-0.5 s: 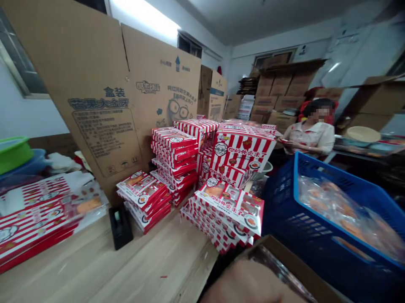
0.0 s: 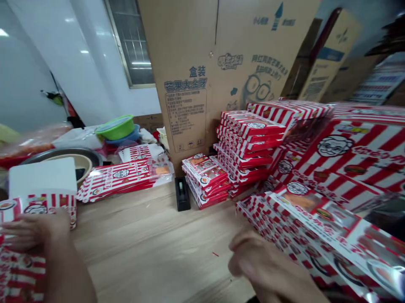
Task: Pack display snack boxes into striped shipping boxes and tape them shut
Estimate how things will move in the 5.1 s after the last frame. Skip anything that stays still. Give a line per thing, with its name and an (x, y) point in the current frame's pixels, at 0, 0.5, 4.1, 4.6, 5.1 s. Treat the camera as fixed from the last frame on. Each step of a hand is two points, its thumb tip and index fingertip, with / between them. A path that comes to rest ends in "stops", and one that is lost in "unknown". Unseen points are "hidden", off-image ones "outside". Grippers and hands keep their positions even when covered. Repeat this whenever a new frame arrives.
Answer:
red-and-white striped shipping box: (41, 206) (6, 202) (133, 237) (145, 252) (158, 266)
bundle of display snack boxes: (335, 227) (335, 227) (199, 301) (108, 281) (104, 284)
right hand: (249, 273)/(228, 261) (222, 253)/(215, 241) outside/(193, 259) (194, 273)/(178, 176) (163, 259)/(129, 220)

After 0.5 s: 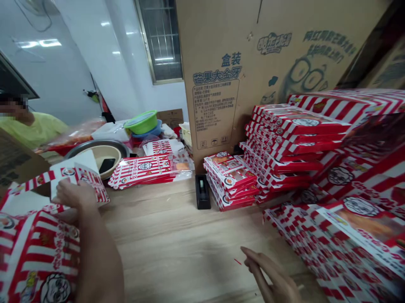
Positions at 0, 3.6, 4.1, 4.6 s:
red-and-white striped shipping box: (60, 189) (157, 230) (167, 246) (178, 261)
bundle of display snack boxes: (364, 231) (242, 301) (179, 262) (161, 258)
left hand: (80, 177)/(67, 180) outside/(202, 268) unknown
right hand: (250, 266)/(242, 251) outside/(216, 264) (240, 300)/(220, 181) (188, 260)/(156, 215)

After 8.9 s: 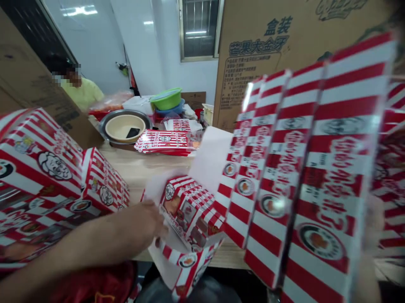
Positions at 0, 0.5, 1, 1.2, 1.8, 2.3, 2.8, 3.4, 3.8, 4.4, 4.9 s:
red-and-white striped shipping box: (184, 227) (176, 238) (182, 232) (184, 235) (185, 213) (185, 214) (186, 226) (171, 231) (172, 230) stops
bundle of display snack boxes: (190, 210) (173, 237) (182, 226) (183, 228) (183, 207) (181, 207) (184, 228) (171, 229) stops
bundle of display snack boxes: hidden (254, 226) (260, 245) (253, 236) (235, 219) (228, 216) (236, 221) (229, 230) (230, 228) (228, 231) (231, 230)
left hand: (159, 234)/(162, 247) (190, 204)/(195, 218) (208, 178)/(209, 172) (207, 177)/(207, 176) (209, 265)/(214, 261) (213, 261)/(216, 276) (212, 215)/(222, 221) (199, 181)/(208, 174) (198, 176)/(208, 177) (198, 172)/(206, 177) (198, 176)/(204, 179)

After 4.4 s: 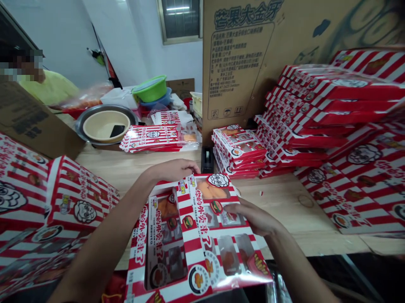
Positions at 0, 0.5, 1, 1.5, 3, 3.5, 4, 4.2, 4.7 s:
red-and-white striped shipping box: (166, 240) (170, 239) (168, 239) (167, 241) (172, 246) (141, 251) (174, 207) stops
bundle of display snack boxes: (166, 240) (166, 239) (164, 240) (163, 245) hidden hidden (171, 227) stops
bundle of display snack boxes: (227, 234) (229, 231) (227, 238) (226, 234) hidden hidden (174, 187) stops
left hand: (190, 173)/(199, 177) (190, 177)/(197, 178) (189, 175)/(197, 179) (181, 191)/(188, 180) (154, 202)/(168, 205) (107, 243)/(134, 247) (177, 258)/(187, 257) (175, 219)/(164, 198) (172, 218)/(163, 200)
right hand: (224, 208)/(213, 196) (220, 180)/(217, 173) (212, 177)/(208, 182) (205, 184)/(198, 180) unknown

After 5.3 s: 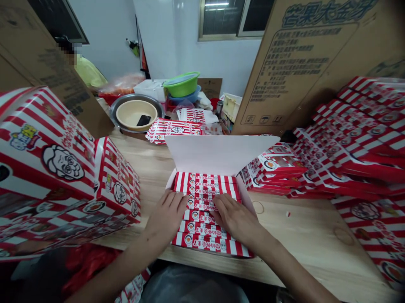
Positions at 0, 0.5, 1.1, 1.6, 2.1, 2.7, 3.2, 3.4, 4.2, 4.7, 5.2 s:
red-and-white striped shipping box: (208, 210) (208, 210) (208, 213) (216, 218) (213, 228) (216, 222) (213, 229) (208, 220) (206, 206) (207, 199) (205, 201)
left hand: (187, 209)/(187, 198) (203, 231)/(186, 201) (184, 197)/(183, 182) (179, 177)/(183, 181) (238, 207)/(241, 192) (176, 248)/(182, 221) unknown
right hand: (212, 209)/(212, 207) (209, 231)/(210, 197) (231, 206)/(234, 185) (239, 201)/(243, 184) (256, 241)/(244, 221) (256, 267)/(249, 243) (261, 294)/(251, 270) (253, 274)/(244, 258) (247, 245)/(239, 233) (247, 235)/(236, 231) (225, 237)/(215, 226)

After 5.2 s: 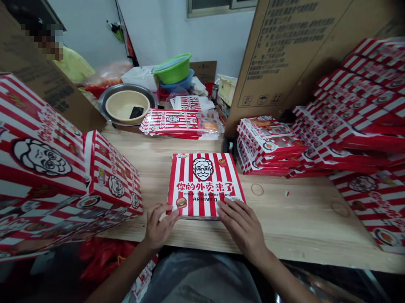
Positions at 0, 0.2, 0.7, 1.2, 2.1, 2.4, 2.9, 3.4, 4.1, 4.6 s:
red-and-white striped shipping box: (204, 187) (199, 183) (184, 164) (184, 163) (183, 165) (183, 163) (176, 165) stops
black tape dispenser: (229, 147) (229, 147) (229, 147) (229, 147) (229, 147) (229, 147) (229, 150) (243, 179) (264, 222) (269, 230)
left hand: (175, 213)/(177, 211) (178, 208)/(180, 208) (177, 185)/(179, 183) (179, 185)/(181, 182) (178, 186)/(181, 181) (179, 185)/(181, 181) (221, 154)/(229, 147) unknown
right hand: (225, 219)/(215, 209) (221, 210)/(212, 203) (232, 153)/(231, 155) unknown

